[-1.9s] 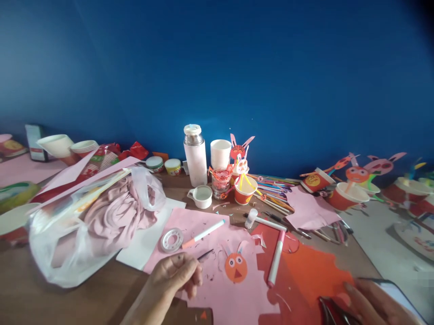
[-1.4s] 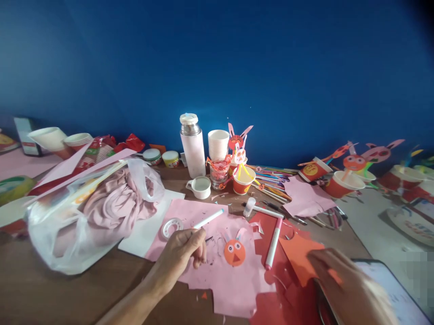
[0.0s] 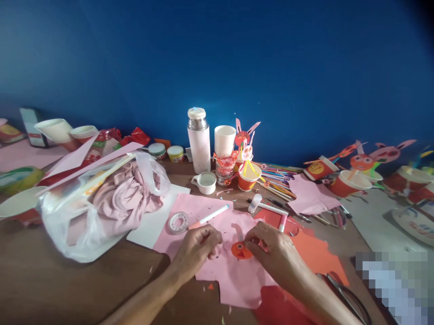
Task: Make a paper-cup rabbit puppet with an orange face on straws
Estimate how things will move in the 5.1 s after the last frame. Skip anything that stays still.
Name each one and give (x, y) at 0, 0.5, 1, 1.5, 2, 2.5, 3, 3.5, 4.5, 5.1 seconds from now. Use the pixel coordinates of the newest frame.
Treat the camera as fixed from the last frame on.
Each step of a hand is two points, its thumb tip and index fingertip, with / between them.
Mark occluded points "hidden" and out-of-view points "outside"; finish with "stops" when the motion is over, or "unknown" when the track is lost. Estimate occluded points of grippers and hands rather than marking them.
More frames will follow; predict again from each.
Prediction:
orange paper rabbit face with pink ears: (241, 250) (239, 253) (241, 245) (287, 223) (253, 252) (297, 232) (299, 235) (301, 237) hidden (304, 238)
paper-cup rabbit puppet with pink face and yellow straws: (248, 174) (248, 174) (248, 174) (248, 174) (248, 174) (248, 174) (248, 174) (248, 174) (251, 174) (288, 156)
left hand: (223, 232)/(221, 246) (232, 247)/(227, 254) (237, 237)/(228, 245) (207, 230)/(204, 242) (226, 226)/(220, 238) (227, 231)/(225, 238) (203, 177)/(203, 184) (200, 166)/(199, 175) (200, 161)/(202, 169) (236, 135)/(235, 138)
right hand: (250, 241)/(248, 248) (254, 243)/(247, 243) (254, 244)/(250, 254) (298, 226)/(294, 226) (264, 251)/(266, 258) (306, 234)/(305, 243) unknown

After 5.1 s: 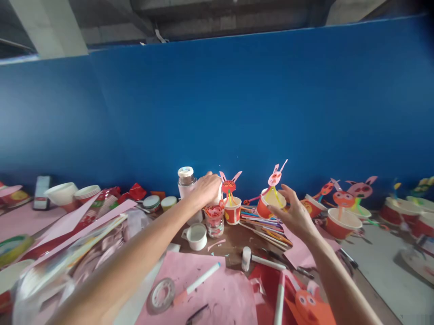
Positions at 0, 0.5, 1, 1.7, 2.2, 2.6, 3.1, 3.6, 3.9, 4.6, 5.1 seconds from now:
pale pink thermos flask: (188, 189) (188, 189) (188, 189) (188, 189) (188, 189) (188, 189) (184, 198) (154, 202) (147, 200) (147, 196) (150, 196)
paper-cup rabbit puppet with pink face and yellow straws: (271, 201) (273, 210) (272, 212) (275, 211) (272, 213) (273, 211) (272, 210) (205, 191) (189, 199) (182, 192) (188, 207)
red and white paper cup with gold emblem: hidden hidden hidden (212, 184) (218, 287) stops
red and white paper cup with gold emblem: (218, 190) (216, 185) (214, 185) (204, 171) (219, 273) stops
left hand: (220, 186)/(220, 188) (220, 192)/(218, 190) (220, 187)/(218, 183) (207, 181)/(202, 195) (224, 307)/(218, 314) (184, 218)/(174, 199) (189, 188)/(177, 180) (160, 190)/(145, 187) (154, 189)/(137, 186) (154, 192)/(135, 187) (156, 192)/(138, 186)
right hand: (270, 205)/(280, 186) (270, 210)/(281, 195) (269, 211)/(280, 195) (273, 211)/(284, 196) (268, 214)/(279, 197) (268, 212)/(280, 195) (270, 211)/(282, 190) (199, 192)/(216, 171) (183, 190)/(189, 184) (177, 184)/(184, 179) (178, 201)/(183, 195)

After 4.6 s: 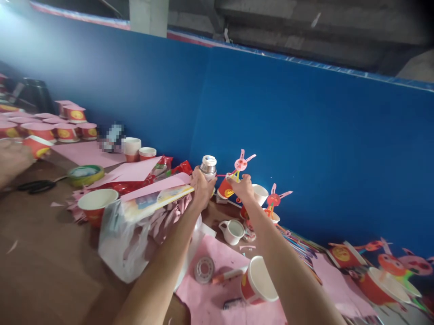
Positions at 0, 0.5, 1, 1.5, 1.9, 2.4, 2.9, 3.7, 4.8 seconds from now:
paper-cup rabbit puppet with pink face and yellow straws: (229, 186) (226, 201) stops
red and white paper cup with gold emblem: (252, 288) (252, 288) (252, 288) (252, 288) (252, 288) (252, 288) (251, 305) outside outside
red and white paper cup with gold emblem: (262, 279) (262, 279) (262, 279) (262, 279) (262, 279) (262, 279) (264, 300) outside hidden
left hand: (215, 178)/(200, 166) (215, 179)/(203, 167) (217, 179)/(204, 166) (217, 178)/(203, 165) (219, 183)/(201, 166) (275, 301)/(257, 236) outside/(263, 261) outside/(279, 301) outside
right hand: (234, 178)/(238, 176) (226, 193)/(229, 189) (228, 190)/(232, 185) (248, 189)/(250, 176) (319, 264)/(310, 248) outside outside outside unknown

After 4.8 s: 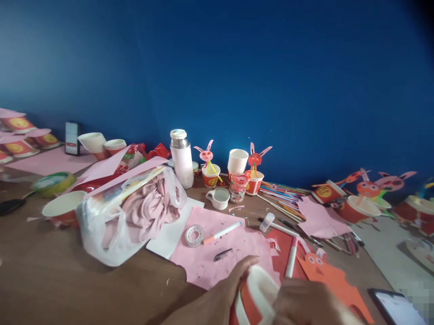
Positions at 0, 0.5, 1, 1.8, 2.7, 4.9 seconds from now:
black-handled scissors: outside outside outside outside outside (307, 316)
red and white paper cup with gold emblem: (243, 307) (244, 292) (246, 279) hidden (187, 232) (222, 267)
red and white paper cup with gold emblem: hidden (243, 134) (239, 159) stops

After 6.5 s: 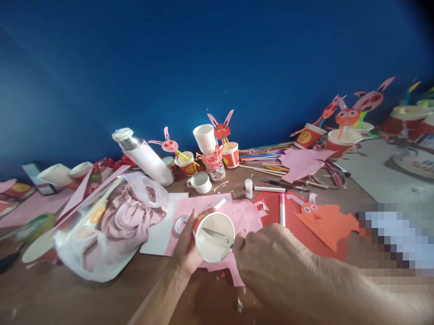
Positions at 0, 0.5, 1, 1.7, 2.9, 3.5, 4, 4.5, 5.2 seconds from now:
black-handled scissors: (230, 243) (226, 256) (225, 275) (237, 265) (209, 239) (209, 227) (208, 218) (200, 227) (205, 237)
red and white paper cup with gold emblem: (213, 236) (209, 238) (209, 246) (210, 247) (193, 220) (176, 208) (190, 212) (183, 219) (161, 210)
left hand: (201, 209)/(214, 207) (192, 215)/(202, 213) (189, 225)/(202, 221) (196, 219)/(201, 211) (167, 206)/(177, 192) (156, 200)/(169, 190) (166, 198)/(180, 185) (159, 199)/(178, 188) (151, 197)/(163, 186)
right hand: (223, 285)/(234, 291) (247, 268)/(237, 273) (235, 290)/(225, 287) (243, 279)/(231, 254) (222, 251)/(203, 241) unknown

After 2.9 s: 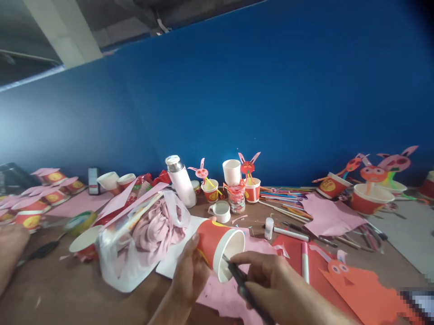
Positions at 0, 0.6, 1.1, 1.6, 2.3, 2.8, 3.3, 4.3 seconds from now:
black-handled scissors: (234, 270) (236, 258) (237, 247) (232, 253) (232, 266) (252, 230) (264, 232) (273, 287)
red and white paper cup with gold emblem: (220, 247) (207, 231) (218, 238) (211, 244) (193, 231) (218, 265) (244, 262) (234, 257)
left hand: (201, 228)/(208, 216) (193, 220)/(204, 213) (202, 220)/(212, 211) (195, 220)/(210, 213) (189, 217)/(197, 209) (216, 233)/(225, 233) (232, 253)/(229, 236) (220, 260)/(229, 238)

